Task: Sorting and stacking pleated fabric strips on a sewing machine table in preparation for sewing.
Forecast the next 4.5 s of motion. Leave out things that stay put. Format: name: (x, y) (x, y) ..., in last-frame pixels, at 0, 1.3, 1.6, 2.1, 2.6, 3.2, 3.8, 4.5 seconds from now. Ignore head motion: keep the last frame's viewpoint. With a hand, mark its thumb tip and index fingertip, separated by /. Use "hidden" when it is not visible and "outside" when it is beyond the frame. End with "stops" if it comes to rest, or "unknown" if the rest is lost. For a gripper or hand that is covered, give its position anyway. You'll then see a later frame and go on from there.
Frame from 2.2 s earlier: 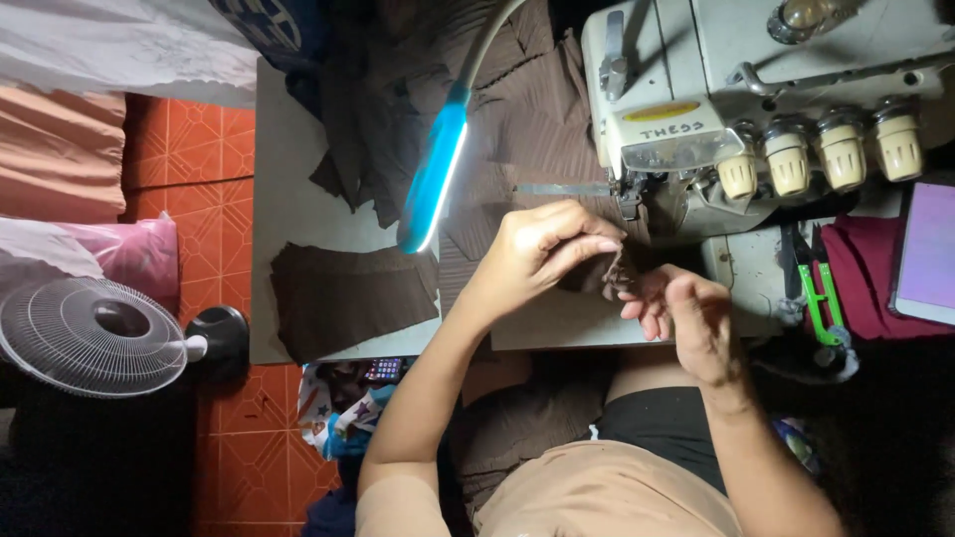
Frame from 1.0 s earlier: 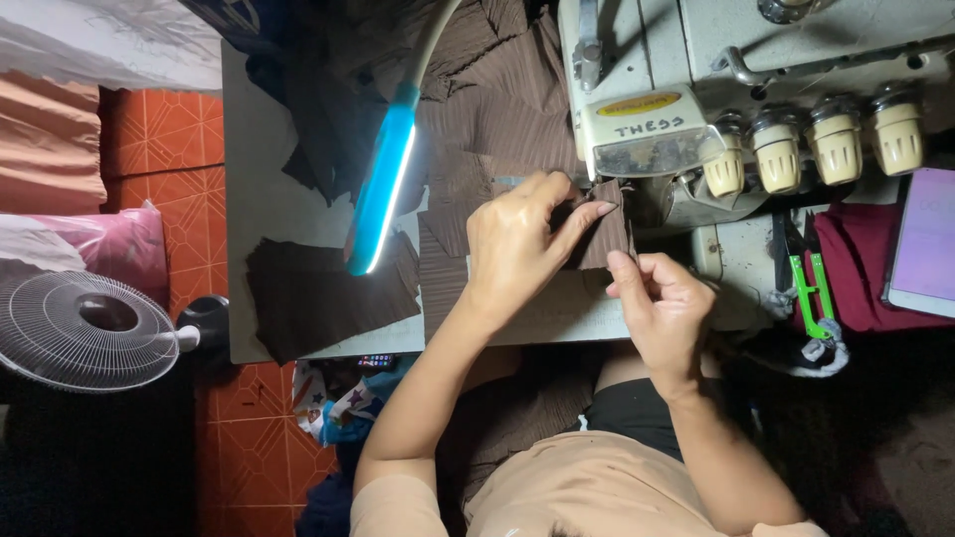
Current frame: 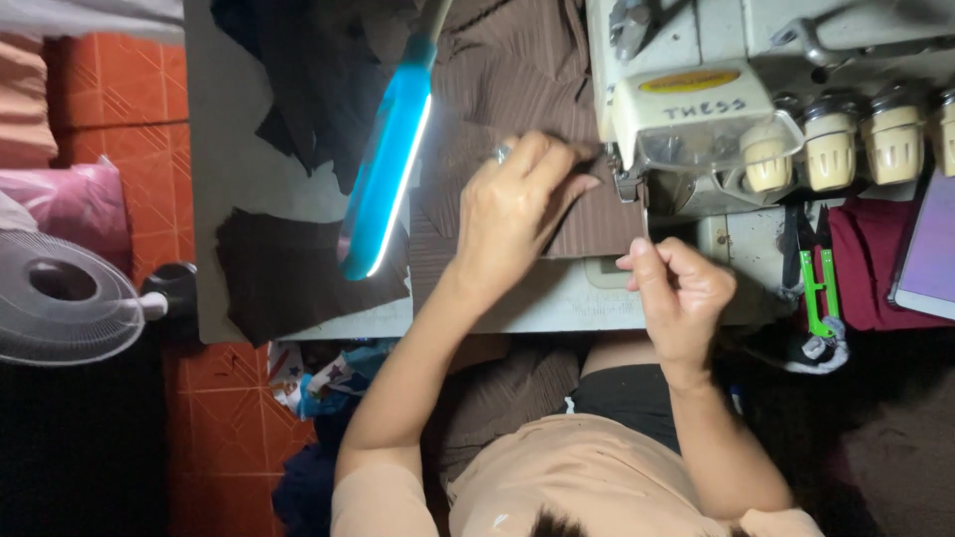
brown pleated fabric strip: (589, 221) (554, 134) (554, 134) (554, 134) (554, 134) (554, 134) (554, 134) hidden
brown pleated fabric strip: (298, 276) (298, 276) (296, 268) (304, 266) (448, 381) (615, 244) (549, 239) (537, 264)
brown pleated fabric strip: hidden hidden hidden hidden (294, 317) (294, 317) (294, 317) (337, 298)
pile of brown pleated fabric: (455, 82) (409, 121) (393, 114) stops
left hand: (592, 181)/(584, 158) (356, 167)/(327, 174) (380, 308)/(365, 301) (351, 300)/(352, 299) (475, 363)/(484, 312) (578, 267)/(577, 202) (506, 282)/(518, 243) (367, 344)/(379, 349)
right hand: (633, 236)/(625, 281) (627, 301)/(620, 338) (577, 318)/(576, 356) (506, 341)/(522, 377) (462, 347)/(475, 330) (619, 225)/(683, 182) (649, 297)/(652, 276) (373, 314)/(350, 281)

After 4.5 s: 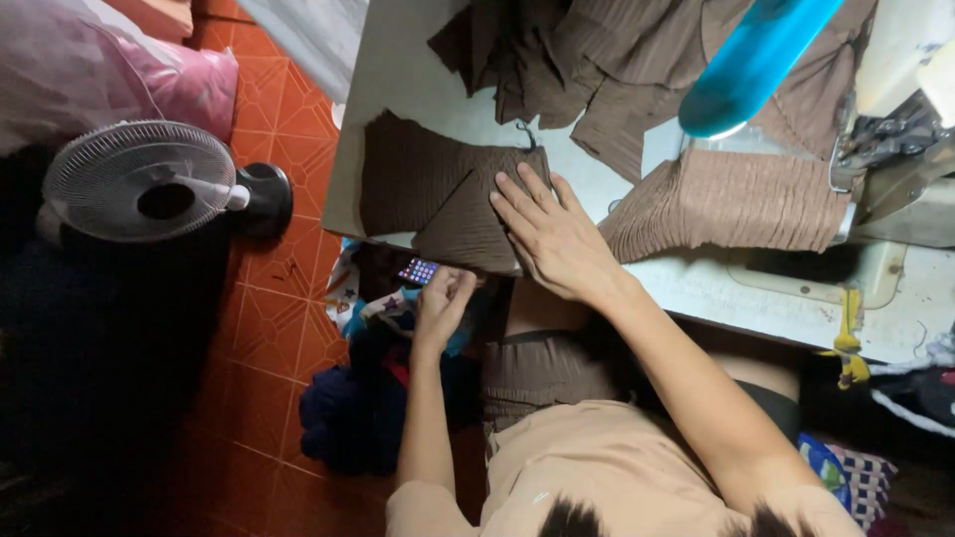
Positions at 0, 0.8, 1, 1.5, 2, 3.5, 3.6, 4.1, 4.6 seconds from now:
brown pleated fabric strip: (724, 204) (724, 204) (724, 204) (724, 204) (724, 204) (724, 204) (724, 204) (770, 221) (761, 220)
brown pleated fabric strip: (470, 216) (456, 181) (465, 189) stops
brown pleated fabric strip: (545, 373) (545, 373) (545, 373) (589, 365) (589, 372) (848, 229) (827, 222) (813, 210) (794, 219)
left hand: (465, 275)/(470, 285) (498, 210)/(494, 166) (535, 243)/(541, 221) (585, 384)/(567, 372) (583, 362)/(568, 356) (882, 186)/(876, 178) (872, 178)/(852, 176) (834, 163)/(816, 161) (826, 175)/(814, 167)
right hand: (508, 237)/(495, 200) (530, 239)/(510, 215) (593, 327)/(585, 309) (644, 378)/(640, 375) (616, 348)/(608, 338) (868, 264)/(843, 232) (899, 269)/(906, 242) (839, 267)/(796, 264) (806, 237)/(790, 262)

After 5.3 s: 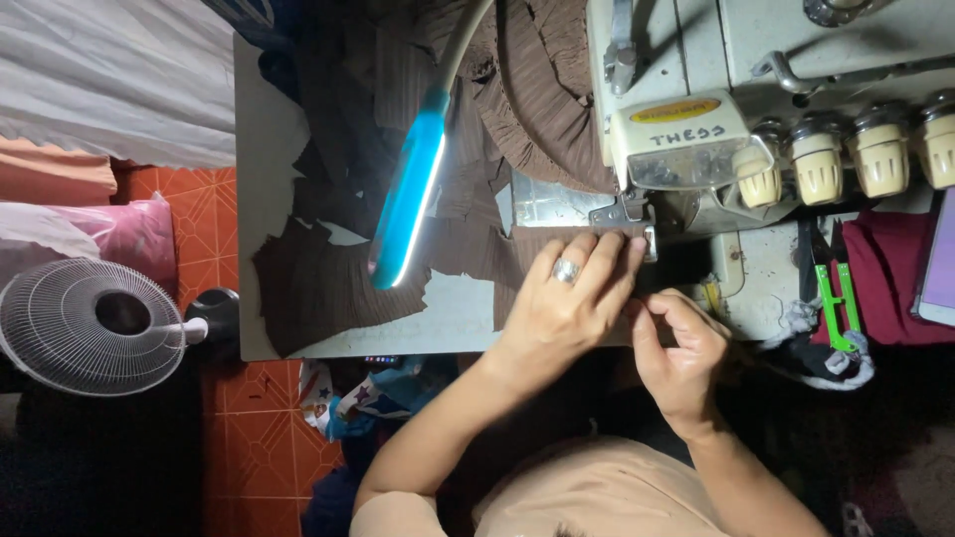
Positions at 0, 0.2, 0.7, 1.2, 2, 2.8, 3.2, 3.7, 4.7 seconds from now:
brown pleated fabric strip: (560, 268) (550, 257) (568, 219) (562, 167) (561, 178) (561, 178) (561, 178) (561, 178) hidden
brown pleated fabric strip: (343, 291) (343, 291) (343, 291) (343, 291) (331, 290) (293, 274) (225, 264) (557, 240) (565, 226)
brown pleated fabric strip: (560, 268) (550, 257) (565, 220) (551, 173) hidden hidden hidden hidden hidden
left hand: (623, 273)/(636, 252) (623, 278)/(650, 239) (595, 277)/(622, 246) (565, 186)/(577, 147) (399, 309)/(381, 316) (155, 295)/(181, 266) (230, 254)/(243, 241) (587, 292)/(621, 257) (521, 450)/(515, 453)
right hand: (640, 297)/(639, 314) (655, 287)/(648, 303) (647, 243)/(645, 279) (663, 289)/(662, 324) (522, 439)/(553, 453) (396, 355)/(386, 309) (447, 375)/(433, 361) (559, 435)/(548, 421) (530, 448)/(520, 423)

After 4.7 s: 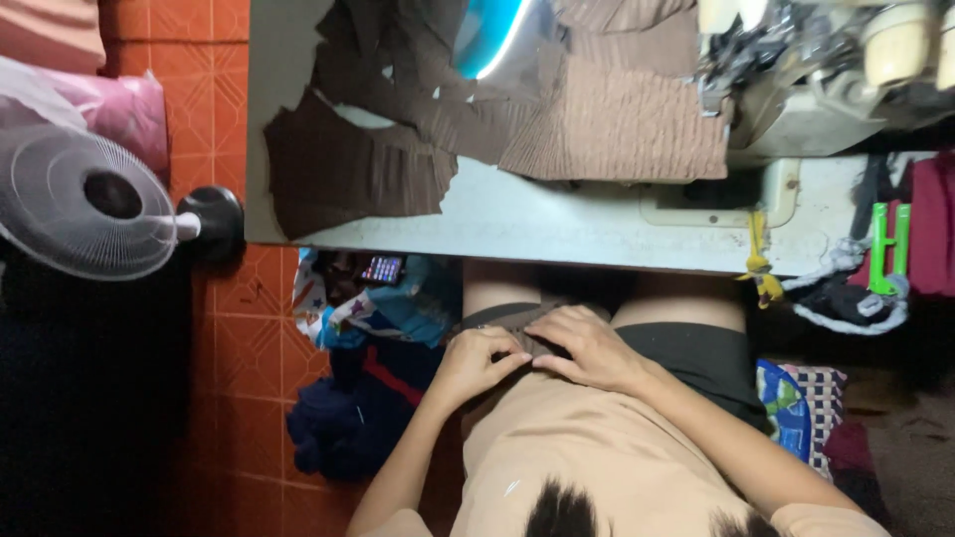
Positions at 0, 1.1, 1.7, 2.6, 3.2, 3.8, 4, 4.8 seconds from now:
brown pleated fabric strip: (612, 131) hidden (658, 144) (661, 145) (658, 46) (626, 39) stops
brown pleated fabric strip: (525, 331) (669, 167) (657, 159) (653, 166) (656, 62) hidden hidden hidden
brown pleated fabric strip: (361, 172) (361, 172) (361, 172) (361, 172) (361, 172) (361, 172) (361, 172) (339, 153)
pile of brown pleated fabric: (433, 60) (433, 60) (433, 60) (433, 60) (433, 60) outside outside (442, 18)
left hand: (529, 356)/(522, 359) (711, 116)/(703, 106) (698, 92)/(675, 100) (680, 89)/(671, 94) outside (472, 97)/(462, 99) (423, 112)/(403, 89) (427, 191)/(430, 191)
right hand: (538, 355)/(530, 331) (730, 169)/(702, 175) (699, 182)/(694, 195) (722, 162)/(698, 199) (721, 136)/(721, 211) (684, 216)/(677, 269) (678, 220)/(674, 272) (529, 278)/(543, 217)

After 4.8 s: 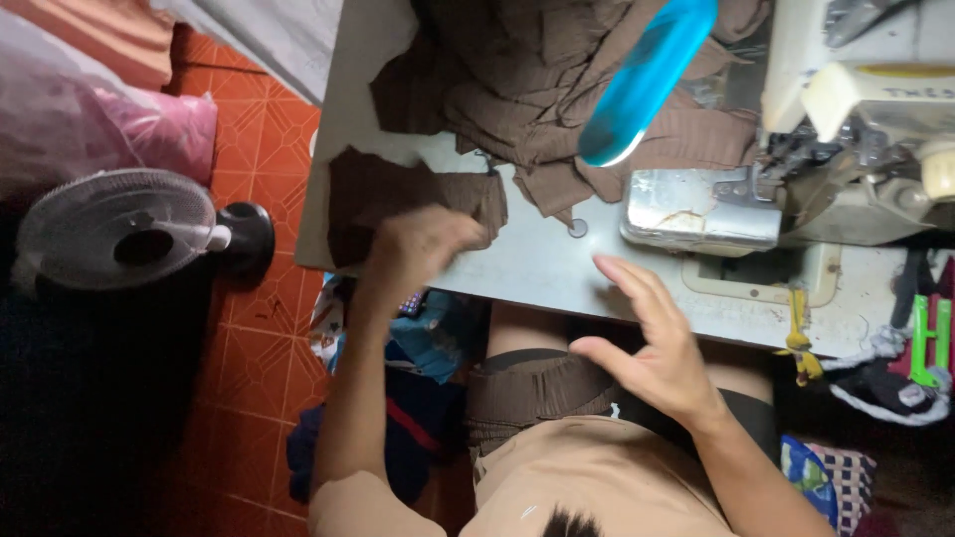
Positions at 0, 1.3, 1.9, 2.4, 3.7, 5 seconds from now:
brown pleated fabric strip: (410, 201) (682, 207) (682, 207) (682, 207) (728, 227) (690, 204)
brown pleated fabric strip: (540, 391) hidden (564, 383) (694, 224) (758, 224) (698, 201)
left hand: (483, 243)/(485, 242) (651, 383)/(632, 358) (564, 381)/(550, 384) (532, 168)/(498, 124) (762, 194)/(747, 191) (719, 270)/(746, 235)
right hand: (575, 336)/(596, 281) (671, 376)/(667, 370) (570, 379)/(558, 352) (821, 286)/(792, 263) (785, 272)/(725, 273) (737, 255)/(746, 268)

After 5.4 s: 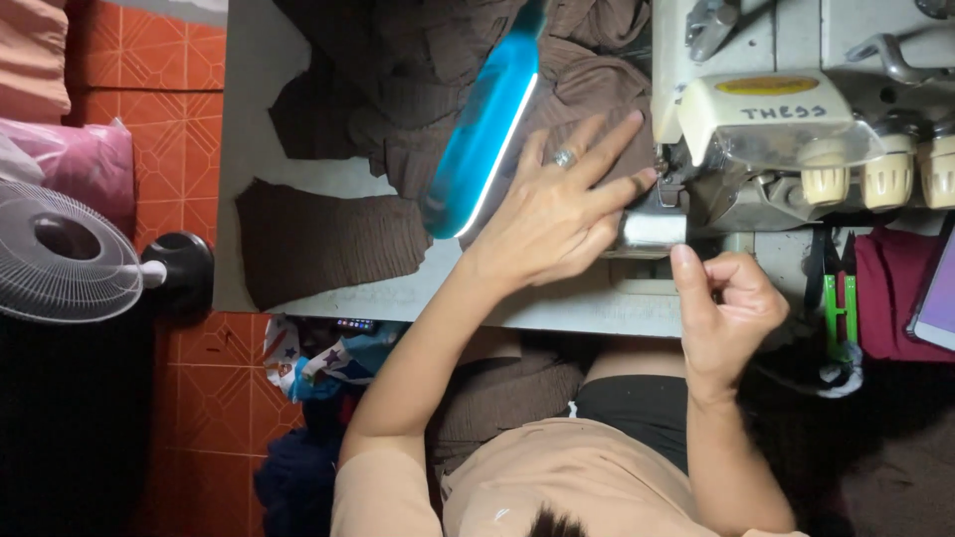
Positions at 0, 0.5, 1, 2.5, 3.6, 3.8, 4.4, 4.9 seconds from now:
brown pleated fabric strip: (589, 157) (578, 174) (610, 87) hidden hidden hidden hidden hidden
brown pleated fabric strip: (589, 157) (577, 174) (610, 87) hidden hidden hidden hidden hidden
brown pleated fabric strip: (328, 242) (328, 242) (328, 242) (332, 243) (574, 214) (578, 193) (606, 190) (606, 190)
brown pleated fabric strip: (507, 395) (507, 395) (507, 395) (507, 395) (507, 395) (507, 395) (528, 402) (534, 397)
pile of brown pleated fabric: (440, 90) (438, 106) (449, 67) (440, 72) stops
left hand: (612, 208)/(645, 176) (520, 262)/(458, 129) (385, 9)/outside (269, 221)/(266, 216) (620, 258)/(652, 250) (621, 263)/(651, 237) (506, 411)/(493, 409) (502, 403)/(497, 410)
right hand: (683, 247)/(691, 289) (686, 300)/(696, 329) (672, 322)/(687, 346) (395, 303)/(389, 250) (546, 423)/(535, 415) (543, 425)/(533, 416) (569, 382)/(562, 378) (593, 381)/(553, 360)

